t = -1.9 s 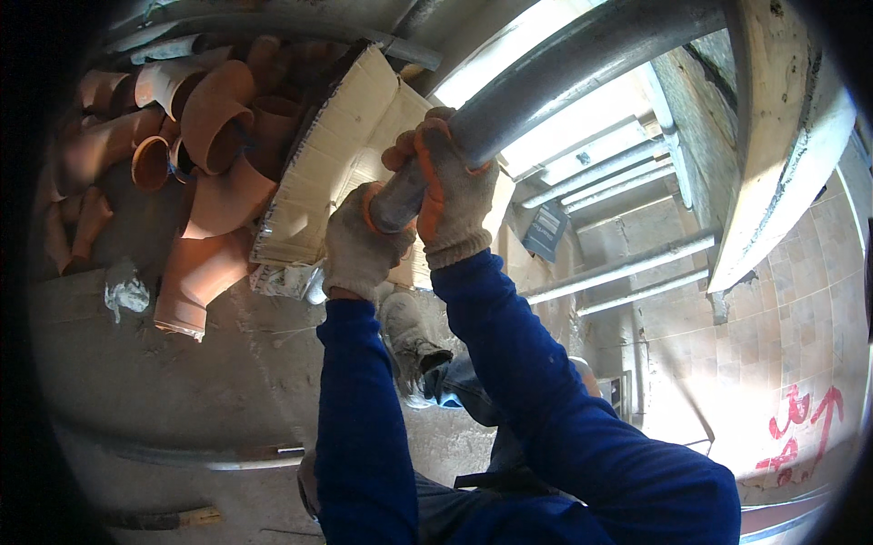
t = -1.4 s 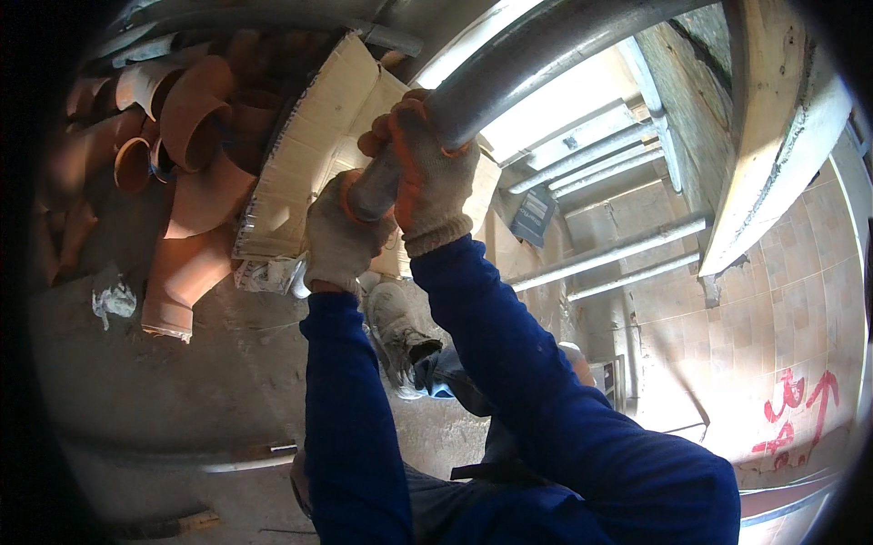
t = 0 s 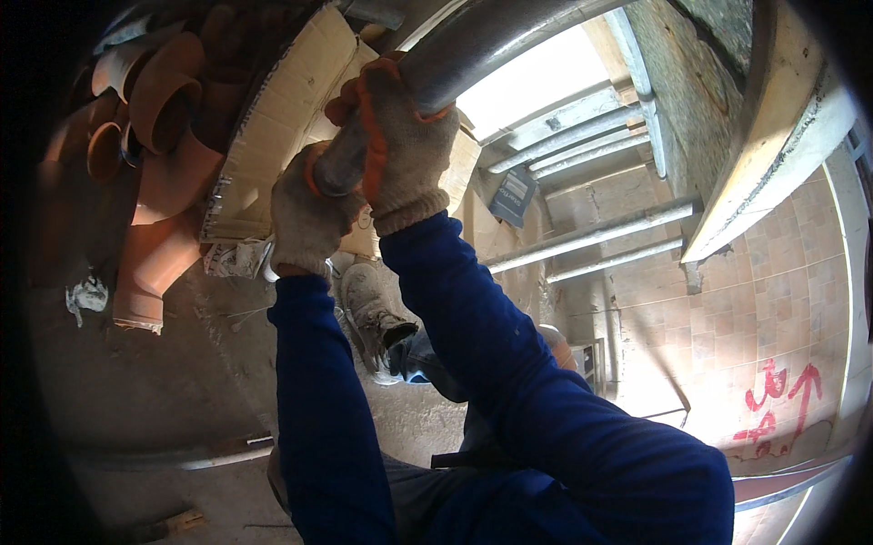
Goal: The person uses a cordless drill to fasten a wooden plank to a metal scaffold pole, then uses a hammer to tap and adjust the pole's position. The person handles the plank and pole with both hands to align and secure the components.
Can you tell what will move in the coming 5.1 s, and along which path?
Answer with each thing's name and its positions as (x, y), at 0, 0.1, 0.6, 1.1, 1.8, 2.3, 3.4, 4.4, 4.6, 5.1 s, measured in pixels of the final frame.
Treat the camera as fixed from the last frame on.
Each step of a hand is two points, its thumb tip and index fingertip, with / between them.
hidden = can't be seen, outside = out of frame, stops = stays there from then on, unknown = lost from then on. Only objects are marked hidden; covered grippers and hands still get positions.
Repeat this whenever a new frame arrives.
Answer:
grey metal scaffold pole: (389, 112) (385, 111) (374, 104) (391, 110) (441, 104) (434, 93) (238, 119) (595, 196) stops
left hand: (364, 191)/(342, 154) (363, 187)/(340, 147) (365, 190)/(341, 155) (354, 194)/(341, 156) (328, 178)/(318, 146) (312, 184)/(298, 159) (217, 131)/(236, 131) (619, 196)/(617, 163) (639, 176)/(630, 155) (639, 180)/(627, 164)
right hand: (364, 73)/(375, 63) (369, 71)/(376, 63) (366, 77)/(378, 68) (360, 74)/(380, 66) (357, 65)/(381, 63) (326, 107)/(371, 61) (512, 459)/(516, 448) (584, 326)/(587, 324) (608, 288)/(610, 286) (650, 232)/(647, 237)

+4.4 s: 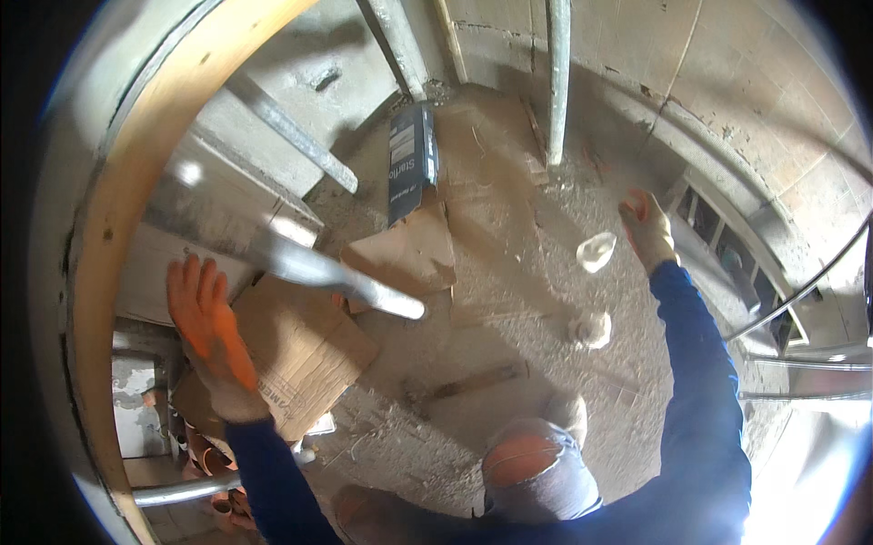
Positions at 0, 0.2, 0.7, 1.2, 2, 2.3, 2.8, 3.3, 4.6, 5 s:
left hand: (203, 303)/(181, 272) (181, 224)/(177, 213) (169, 275)/(179, 246) (171, 244)/(173, 245) (160, 254)/(157, 235) (151, 266)/(153, 237) (144, 289)/(152, 244) (144, 287)/(158, 233) (146, 297)/(151, 248) (149, 289)/(149, 249)
right hand: (623, 208)/(631, 192) (590, 117)/(600, 101) outside outside stops

